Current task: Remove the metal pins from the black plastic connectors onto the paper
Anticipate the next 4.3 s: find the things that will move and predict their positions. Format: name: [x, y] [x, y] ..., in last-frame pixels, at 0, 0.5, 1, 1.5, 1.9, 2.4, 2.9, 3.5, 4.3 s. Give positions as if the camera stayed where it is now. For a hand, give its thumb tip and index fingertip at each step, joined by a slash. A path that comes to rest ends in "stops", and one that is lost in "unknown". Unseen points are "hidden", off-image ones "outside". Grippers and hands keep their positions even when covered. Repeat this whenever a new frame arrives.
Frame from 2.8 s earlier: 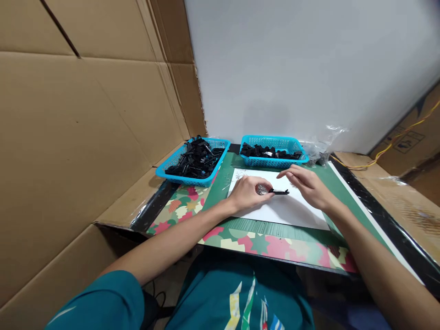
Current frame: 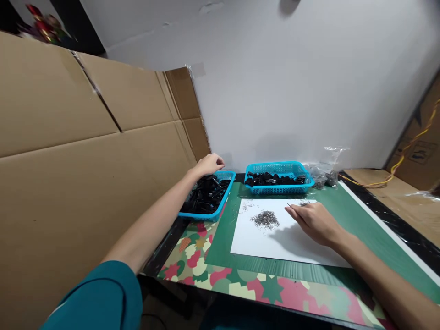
black plastic connector: hidden hidden [218, 161] [255, 178] [260, 194] [272, 209] [269, 210] [272, 213] [275, 214]
left hand: [224, 167]/[225, 169] [216, 187]/[219, 184] [220, 164]/[218, 163] [256, 178]/[258, 186] [263, 193]/[262, 194] [279, 214]/[283, 213] [278, 210]/[280, 213] [280, 215]/[282, 218] [283, 218]/[284, 220]
right hand: [287, 209]/[300, 224] [284, 212]/[291, 222] [291, 208]/[295, 212] [270, 231]/[268, 232] [270, 230]/[271, 234] [279, 207]/[283, 211] [277, 209]/[282, 213] [279, 212]/[282, 214] [280, 217]/[287, 219]

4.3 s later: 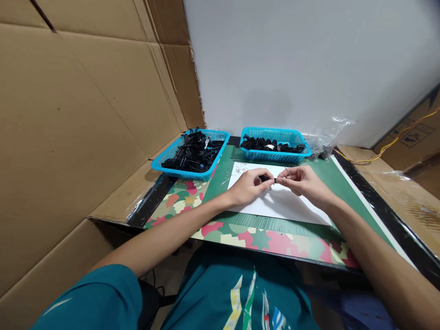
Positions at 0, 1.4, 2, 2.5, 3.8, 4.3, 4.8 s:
black plastic connector: [267, 179] [274, 170] [270, 179] [272, 179] [272, 190] [273, 188] [271, 182]
thin metal pick tool: [287, 177] [285, 183] [285, 180] [286, 180] [285, 187] stops
left hand: [276, 182]/[275, 185] [271, 182]/[274, 164] [277, 175]/[272, 176] [278, 186]/[274, 180] [273, 195]/[274, 189] [272, 192]/[275, 187] [272, 187]/[273, 182]
right hand: [275, 181]/[279, 184] [280, 181]/[274, 184] [277, 182]/[276, 181] [278, 180]/[280, 184] [277, 189]/[281, 197] [279, 191]/[278, 193] [279, 185]/[276, 187]

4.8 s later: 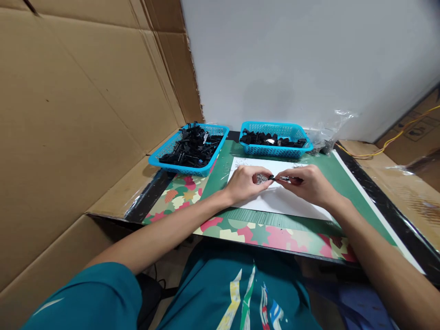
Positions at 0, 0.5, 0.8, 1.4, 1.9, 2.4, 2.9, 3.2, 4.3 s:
black plastic connector: [270, 177] [271, 175] [274, 179] [275, 182] [276, 182] [277, 181] [278, 183] [279, 184] [275, 184]
thin metal pick tool: [284, 180] [285, 177] [288, 178] [287, 187] [285, 187] [286, 186] [290, 170] [296, 165] [284, 172]
left hand: [271, 182]/[273, 177] [272, 179]/[272, 174] [272, 184]/[272, 180] [272, 188]/[271, 184] [272, 187]/[270, 184] [272, 187]/[270, 185] [273, 188]/[273, 184] [272, 190]/[273, 188] [272, 190]/[269, 189]
right hand: [278, 180]/[276, 182] [278, 179]/[277, 180] [284, 180]/[284, 182] [284, 188]/[283, 192] [283, 189]/[279, 193] [282, 189]/[283, 200] [287, 170]/[289, 180] [287, 167]/[285, 177] [272, 177]/[279, 185]

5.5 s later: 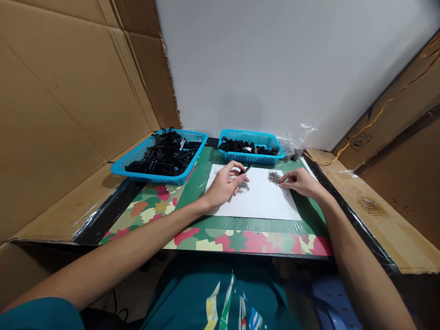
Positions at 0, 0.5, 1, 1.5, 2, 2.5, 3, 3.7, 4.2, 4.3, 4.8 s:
black plastic connector: [245, 171] [250, 175] [251, 175] [252, 176] [252, 176] [255, 177] [254, 177] [255, 182] [256, 182] [257, 184] [256, 191]
left hand: [249, 174]/[244, 171] [254, 185]/[252, 181] [254, 186]/[253, 182] [253, 187]/[255, 183] [253, 187]/[254, 183] [258, 185]/[253, 184] [258, 182]/[254, 189] [255, 191]/[254, 195] [255, 189]/[261, 184] [257, 190]/[260, 179] [258, 195]/[260, 193]
right hand: [278, 184]/[282, 186] [278, 185]/[281, 188] [276, 186]/[280, 189] [278, 184]/[282, 188] [274, 180]/[280, 185] [264, 177]/[266, 179] [256, 181]/[255, 184] [257, 186]/[255, 189] [266, 181]/[266, 185] [270, 180]/[271, 185] [266, 189]/[264, 192]

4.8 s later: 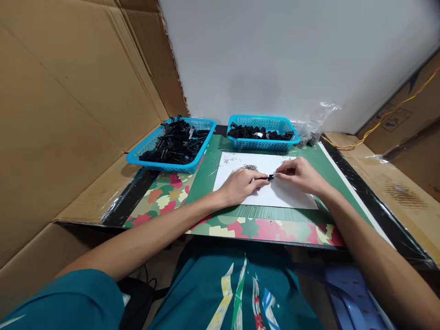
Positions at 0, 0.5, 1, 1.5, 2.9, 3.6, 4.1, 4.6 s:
left hand: [269, 181]/[271, 179] [269, 182]/[271, 181] [269, 182]/[270, 181] [270, 185]/[270, 180] [267, 176]/[268, 175] [266, 123]/[260, 129] [250, 108]/[243, 122] [179, 131]/[178, 132]
right hand: [277, 175]/[275, 179] [276, 176]/[273, 182] [277, 176]/[277, 186] [278, 170]/[277, 173] [278, 155]/[281, 174] [257, 172]/[271, 184] unknown

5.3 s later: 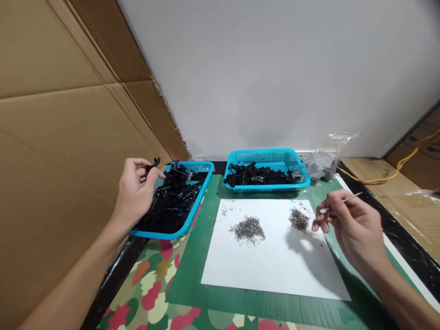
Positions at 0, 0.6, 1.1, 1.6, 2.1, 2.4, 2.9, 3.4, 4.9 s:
black plastic connector: [153, 166] [283, 248] [274, 242] [275, 238] [275, 240] [276, 238] [277, 243] [280, 247] [282, 250]
thin metal pick tool: [342, 202] [319, 226] [317, 227] [301, 241] [288, 251] [294, 254] [308, 248] [295, 234] [322, 236]
left hand: [162, 171]/[154, 168] [278, 268]/[286, 242] [274, 251]/[282, 241] [277, 254]/[283, 262] [279, 256]/[280, 264] [278, 254]/[281, 262] [278, 255]/[287, 238] [279, 262]/[290, 248] [281, 262]/[290, 255]
right hand: [330, 197]/[327, 209] [313, 223]/[316, 229] [312, 227]/[316, 234] [295, 247]/[299, 257] [283, 259]/[283, 262] [290, 255]/[288, 257] [297, 250]/[299, 258] [292, 240]/[296, 250] [308, 228]/[304, 241]

